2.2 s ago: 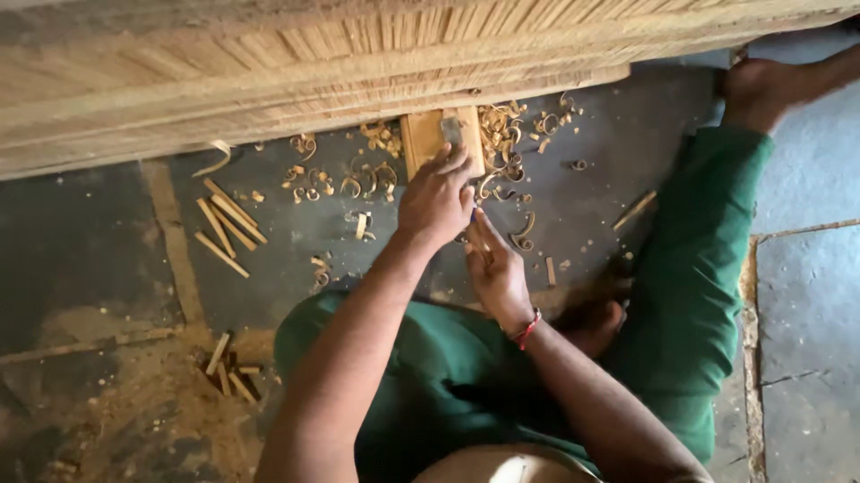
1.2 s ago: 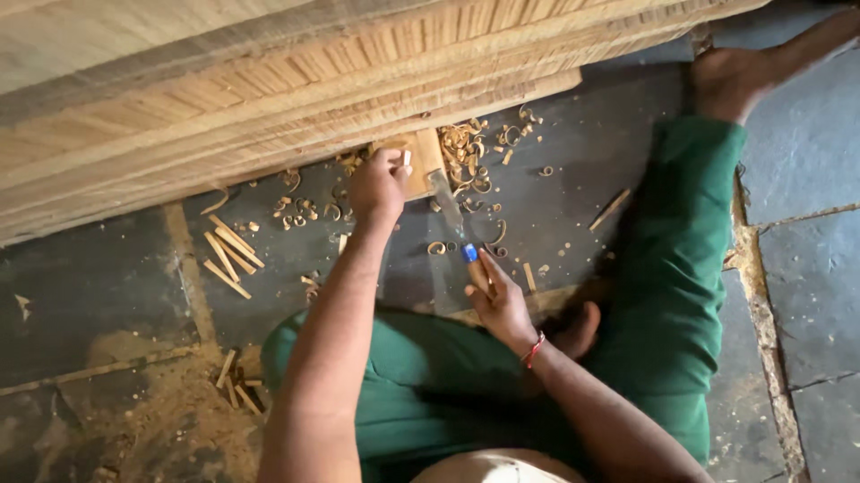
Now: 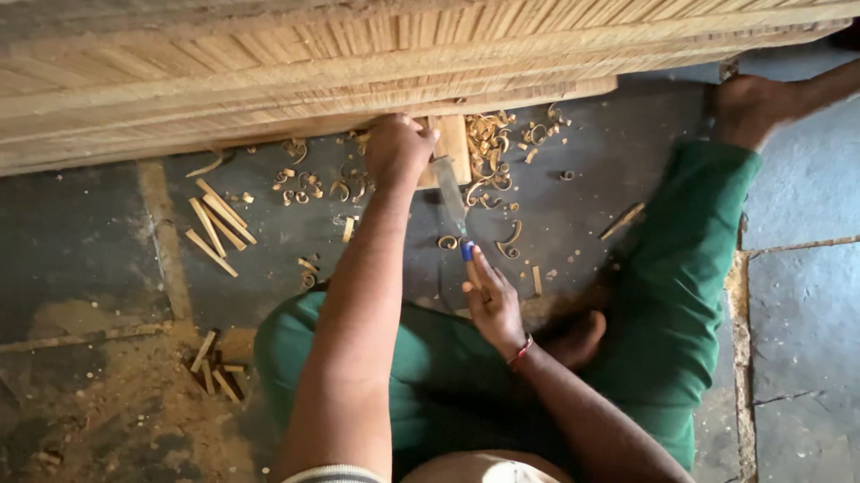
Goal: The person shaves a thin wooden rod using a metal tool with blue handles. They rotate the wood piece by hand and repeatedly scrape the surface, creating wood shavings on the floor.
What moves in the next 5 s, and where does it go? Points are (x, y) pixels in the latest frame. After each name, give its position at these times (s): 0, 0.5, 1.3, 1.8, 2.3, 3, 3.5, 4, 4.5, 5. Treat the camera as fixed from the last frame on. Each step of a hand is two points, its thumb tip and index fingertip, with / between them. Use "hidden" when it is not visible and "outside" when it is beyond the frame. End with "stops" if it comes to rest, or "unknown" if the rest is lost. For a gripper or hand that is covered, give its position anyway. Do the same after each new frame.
metal chisel with blue-collared wooden handle: (464, 239) (458, 236) (452, 249) (456, 218) (459, 236) (454, 208) (455, 196) (519, 243) (509, 252) (477, 236)
thin wooden rod: (431, 137) (427, 150) (427, 150) (427, 150) (427, 150) hidden hidden (456, 139) (497, 251) (427, 239)
left hand: (436, 133)/(422, 138) (467, 231)/(456, 189) (467, 225)/(453, 188) (472, 210)/(465, 170) (468, 232)/(457, 186) (467, 197)/(461, 162) (458, 174)/(454, 141) (449, 151)/(440, 147) (471, 239)/(471, 230) (406, 237)/(416, 227)
right hand: (468, 285)/(480, 248) (460, 283)/(471, 243) (455, 282)/(464, 242) (457, 273)/(473, 236) (460, 286)/(472, 245) (459, 253)/(466, 214) (456, 241)/(466, 200) (514, 287)/(534, 253) (512, 295)/(525, 259) (478, 277)/(491, 242)

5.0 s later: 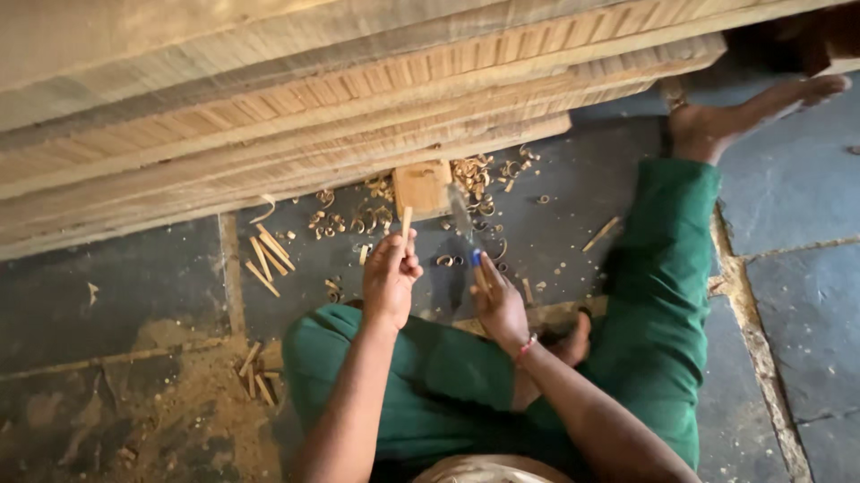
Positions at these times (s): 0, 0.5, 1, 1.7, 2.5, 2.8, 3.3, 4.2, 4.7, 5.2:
metal chisel with blue-collared wooden handle: (473, 250) (484, 219) (473, 246) (451, 234) (439, 219) (441, 221) (441, 234) (445, 228) (449, 245) (444, 218)
thin wooden rod: (406, 228) (402, 189) (417, 169) (406, 156) stops
left hand: (402, 242)/(412, 236) (410, 205)/(405, 206) (431, 176)/(424, 179) (457, 232)/(444, 202) (452, 221)/(442, 195) (452, 221)/(444, 198) (449, 211)/(442, 186) (451, 222)/(440, 187) (458, 240)/(446, 204) (451, 217)/(444, 189)
right hand: (479, 288)/(485, 254) (477, 264)/(496, 235) (474, 284)/(485, 252) (455, 273)/(464, 241) (447, 259)/(451, 227) (445, 258)/(450, 225) (441, 246)/(444, 217) (447, 257)/(456, 227) (453, 278)/(462, 246) (449, 253)/(454, 223)

